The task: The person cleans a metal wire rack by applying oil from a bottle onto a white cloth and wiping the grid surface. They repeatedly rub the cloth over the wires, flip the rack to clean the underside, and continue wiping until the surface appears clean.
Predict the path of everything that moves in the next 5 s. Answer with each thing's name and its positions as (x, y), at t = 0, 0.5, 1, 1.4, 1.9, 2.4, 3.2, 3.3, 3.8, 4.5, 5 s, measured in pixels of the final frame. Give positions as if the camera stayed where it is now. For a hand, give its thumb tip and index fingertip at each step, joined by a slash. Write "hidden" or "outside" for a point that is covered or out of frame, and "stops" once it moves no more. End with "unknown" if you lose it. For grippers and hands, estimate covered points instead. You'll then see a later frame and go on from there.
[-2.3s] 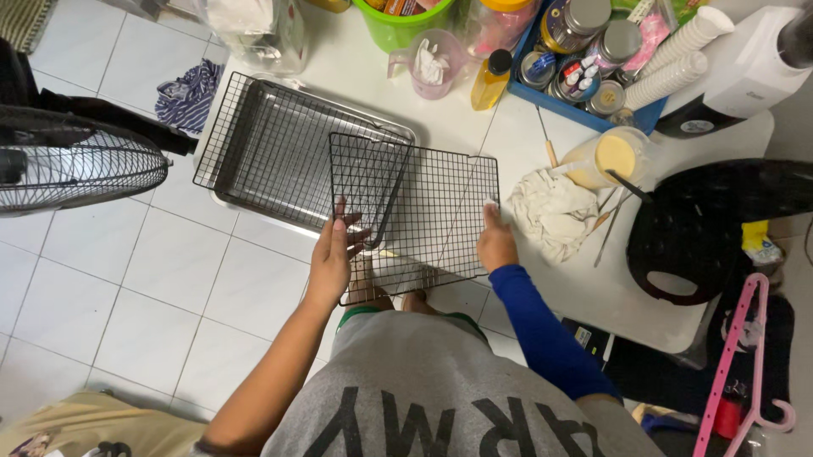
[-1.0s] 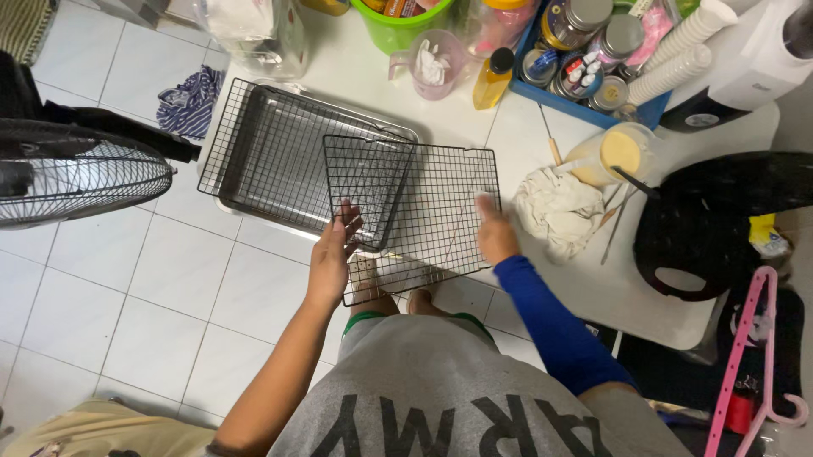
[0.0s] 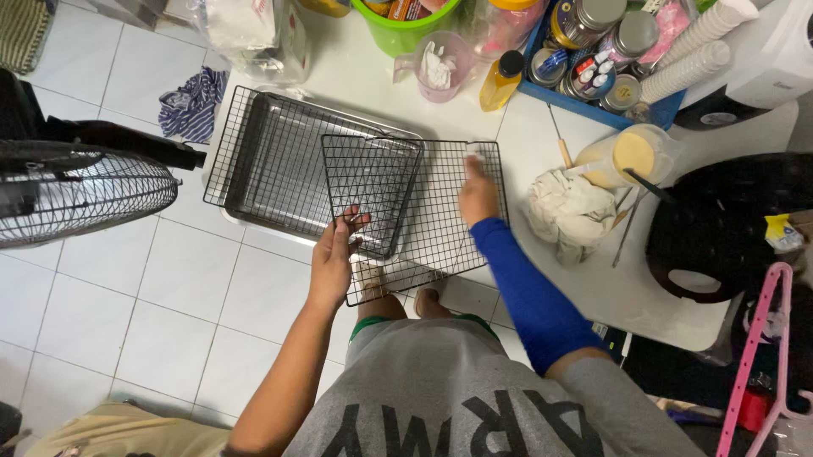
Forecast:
small folded white wiping cloth: (474, 154) (502, 178) (379, 155) (401, 170) (407, 168) (386, 148) (355, 196) (397, 193) (364, 211) (375, 248) (499, 241)
left hand: (340, 222)/(356, 209) (340, 224)/(355, 212) (349, 228)/(363, 216) (345, 227)/(359, 216) (345, 226)/(358, 214) (339, 224)/(351, 215) (337, 221)/(351, 214) (335, 220)/(347, 211) (329, 218)/(342, 205) (328, 215)/(340, 202) (328, 216)/(339, 199)
right hand: (470, 182)/(466, 157) (503, 196)/(495, 172) (392, 190)/(375, 155) (409, 199)/(389, 170) (420, 200)/(400, 167) (405, 181)/(382, 149) (376, 233)/(354, 205) (415, 225)/(392, 199) (378, 253)/(360, 229) (391, 289)/(369, 264) (496, 263)/(495, 237)

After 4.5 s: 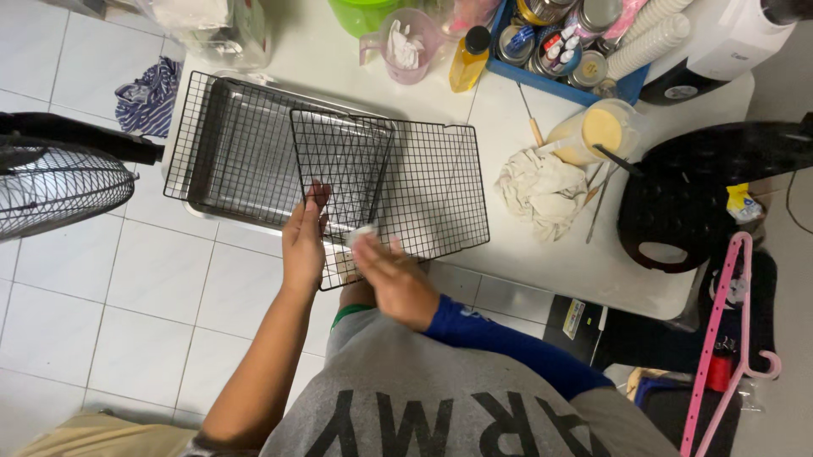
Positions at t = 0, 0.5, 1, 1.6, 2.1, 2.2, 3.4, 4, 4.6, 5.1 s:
small folded white wiping cloth: (362, 235) (487, 222) (453, 239) (341, 268) (490, 219) (473, 216) (354, 217) (469, 172) (402, 184) (441, 155)
left hand: (310, 203)/(322, 189) (309, 204)/(320, 186) (310, 206)/(322, 188) (300, 207)/(326, 187) (317, 206)/(328, 184) (318, 206)/(326, 180) (334, 204)/(323, 173) (338, 207)/(328, 177) (337, 211)/(326, 178) (335, 216)/(327, 186)
right hand: (380, 276)/(357, 252) (485, 244)/(483, 218) (462, 266)/(447, 240) (357, 308)/(330, 282) (486, 240)/(484, 215) (473, 235)/(470, 212) (378, 250)/(355, 232) (481, 182)/(468, 159) (424, 213)/(397, 194) (440, 182)/(432, 155)

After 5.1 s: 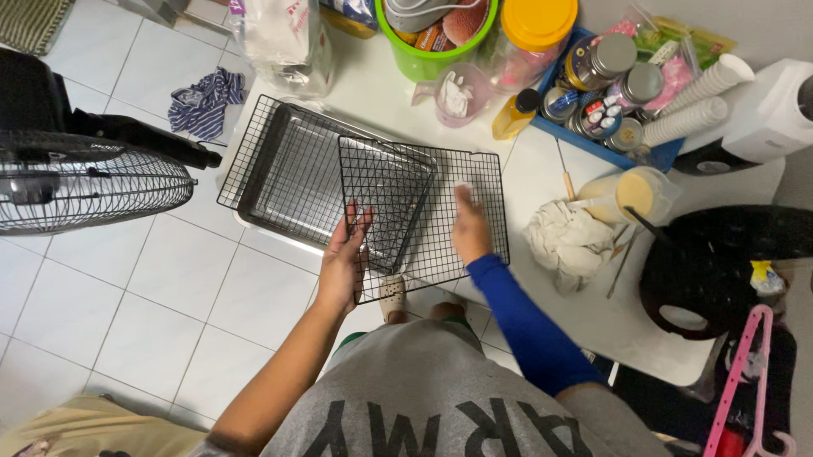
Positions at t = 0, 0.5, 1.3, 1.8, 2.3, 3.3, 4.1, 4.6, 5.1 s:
black wire cooling rack: (426, 215) (426, 215) (427, 217) (429, 215) (420, 213) (408, 218) (444, 210) (500, 231) (456, 229)
small folded white wiping cloth: (464, 189) (497, 196) (348, 163) (355, 149) (349, 190) (451, 233) (471, 260) (528, 240) (548, 209)
left hand: (359, 233)/(355, 205) (360, 237)/(356, 208) (361, 239)/(356, 211) (367, 233)/(365, 204) (341, 217)/(347, 193) (340, 222)/(341, 197) (420, 224)/(404, 167) (424, 216)/(439, 199) (341, 248)/(356, 242)
right hand: (460, 214)/(455, 188) (498, 219)/(491, 195) (370, 199)/(344, 169) (375, 186)/(352, 156) (364, 230)/(347, 205) (451, 254)/(443, 227) (467, 287)/(465, 257) (537, 250)/(531, 233) (548, 214)/(530, 201)

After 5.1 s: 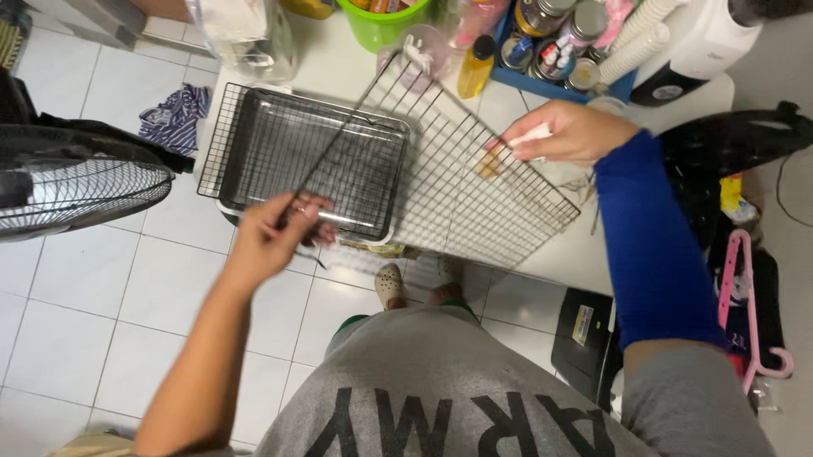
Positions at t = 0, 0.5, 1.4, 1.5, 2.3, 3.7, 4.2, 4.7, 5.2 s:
black wire cooling rack: (426, 178) (419, 211) (424, 198) (422, 201) (422, 201) (403, 183) (409, 194) stops
small folded white wiping cloth: (514, 146) (456, 151) (385, 134) (376, 192) (363, 226) (339, 153) (369, 181) (381, 181) (380, 239)
left hand: (313, 211)/(328, 204) (352, 238)/(362, 236) (344, 219)/(364, 226) (342, 218)/(363, 224) (322, 206)/(356, 213) (313, 196)/(345, 208) (328, 198)/(344, 207) (330, 203)/(341, 208) (328, 210)/(339, 215)
right hand: (514, 150)/(496, 142) (463, 148)/(451, 133) (383, 183)/(377, 144) (380, 237)/(371, 198) (386, 254)/(358, 237) (351, 193)/(329, 167) (389, 214)/(362, 190) (403, 209)/(376, 187) (391, 270)/(372, 243)

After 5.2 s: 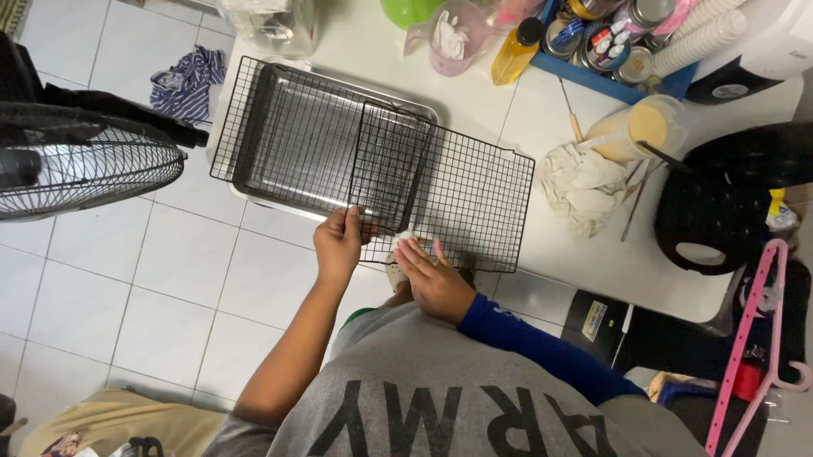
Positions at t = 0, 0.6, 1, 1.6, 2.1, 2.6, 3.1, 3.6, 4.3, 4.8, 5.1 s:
black wire cooling rack: (443, 198) (441, 199) (445, 199) (444, 197) (446, 196) (443, 195) (434, 194) (433, 192) stops
small folded white wiping cloth: (405, 240) (418, 182) (443, 149) (444, 212) (439, 207) (442, 185) (471, 217) (452, 228) (448, 231) (461, 227) (468, 146)
right hand: (415, 272)/(398, 244) (418, 228)/(414, 192) (434, 186)/(437, 152) (453, 239)/(437, 212) (444, 242)/(435, 209) (449, 219)/(436, 184) (484, 225)/(468, 200) (440, 263)/(445, 227) (442, 268)/(441, 233) (462, 257)/(452, 230) (468, 178)/(463, 144)

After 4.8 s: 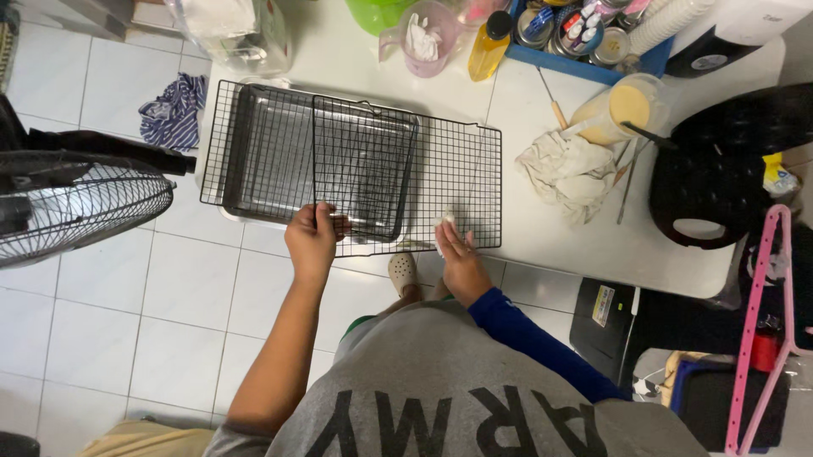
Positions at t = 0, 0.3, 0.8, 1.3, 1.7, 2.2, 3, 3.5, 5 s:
small folded white wiping cloth: (447, 222) (446, 140) (444, 237) (461, 192) (458, 150) (468, 229) (464, 234) (478, 191) (484, 236)
right hand: (451, 252)/(438, 226) (450, 172)/(440, 139) (453, 260)/(435, 240) (458, 224)/(453, 196) (460, 179)/(448, 155) (473, 257)/(460, 232) (471, 259)/(456, 238) (480, 225)/(471, 196) (490, 261)/(475, 239)

